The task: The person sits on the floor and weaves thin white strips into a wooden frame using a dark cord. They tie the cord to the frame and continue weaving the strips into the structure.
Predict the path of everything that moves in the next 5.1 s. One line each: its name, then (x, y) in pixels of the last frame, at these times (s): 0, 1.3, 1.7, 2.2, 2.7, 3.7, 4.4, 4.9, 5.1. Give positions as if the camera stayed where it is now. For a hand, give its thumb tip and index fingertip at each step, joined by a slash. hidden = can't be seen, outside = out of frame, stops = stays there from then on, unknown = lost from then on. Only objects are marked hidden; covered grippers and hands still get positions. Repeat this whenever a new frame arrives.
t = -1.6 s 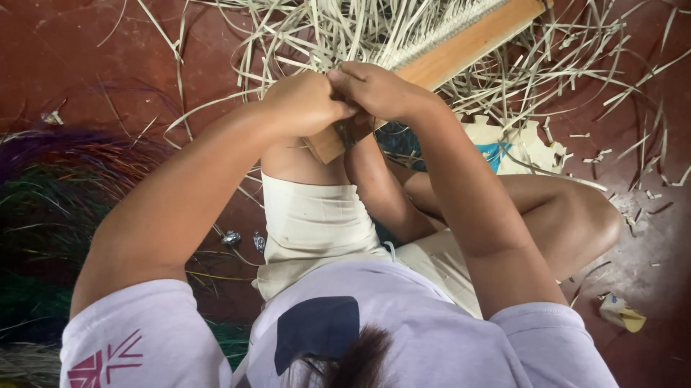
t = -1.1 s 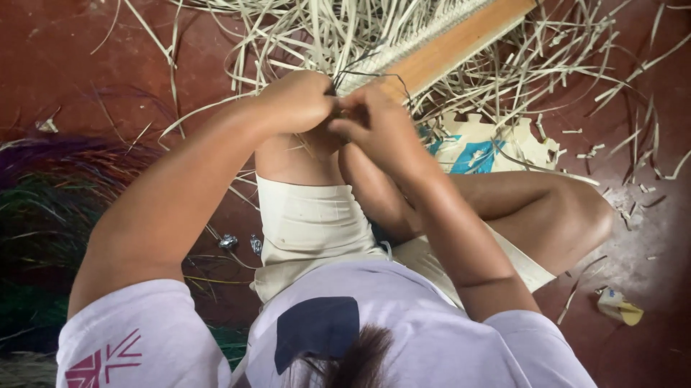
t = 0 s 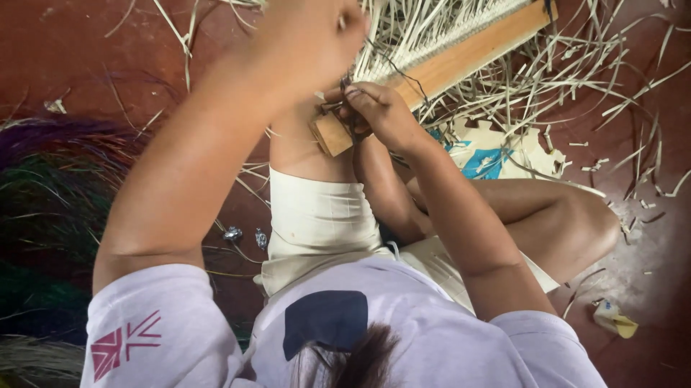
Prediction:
wooden frame with woven white strips: (441, 70) (443, 67) (442, 69) (441, 71) (440, 67) (432, 56) (425, 57) (430, 52) (433, 54)
dark cord: (389, 65) (392, 75) (402, 70) (395, 63) (403, 57) (375, 80) (373, 73) stops
right hand: (351, 92)/(334, 101) (352, 115)/(354, 102) (346, 133)/(354, 130) (352, 110)/(351, 114) (345, 124)/(351, 135) (339, 138)/(353, 147) (329, 132)/(348, 120) (334, 127)/(360, 134) (339, 135)/(352, 142)

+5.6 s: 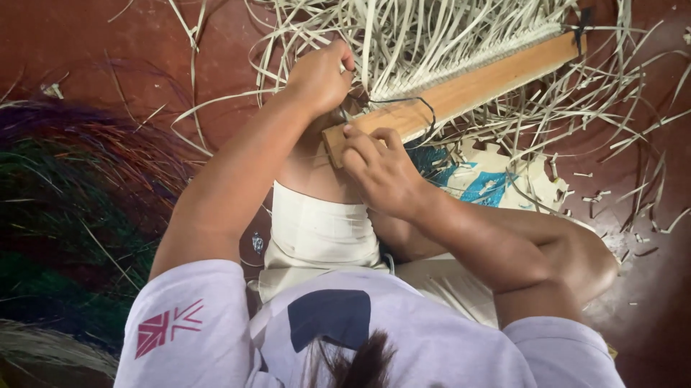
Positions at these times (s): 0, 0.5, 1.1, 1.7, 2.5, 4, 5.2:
wooden frame with woven white strips: (458, 94) (454, 103) (450, 104) (452, 104) (454, 107) (444, 102) (446, 102)
dark cord: (391, 100) (388, 115) (362, 107) (361, 87) (359, 112) (349, 106) (350, 105)
left hand: (346, 71)/(348, 69) (328, 136)/(327, 134) (313, 129)/(300, 129) (359, 131)/(333, 151) (348, 135)/(341, 113) (336, 119)/(346, 112) (338, 124)/(345, 121)
right hand: (360, 160)/(354, 163) (352, 150)/(339, 127) (346, 136)/(350, 132) (342, 136)/(348, 119) (360, 123)/(365, 125) (349, 131)/(353, 95) (356, 123)/(362, 115)

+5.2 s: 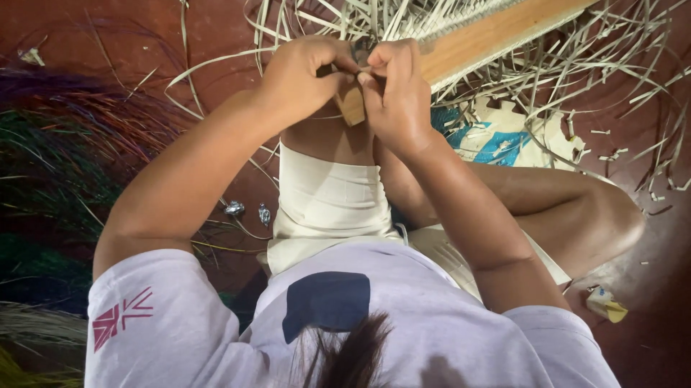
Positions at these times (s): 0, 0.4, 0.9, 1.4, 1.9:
dark cord: (363, 56) (359, 71) stops
right hand: (369, 77)/(377, 66) (371, 79)/(376, 81) (375, 87)/(370, 83) (362, 80)/(372, 72) (368, 83)/(369, 72)

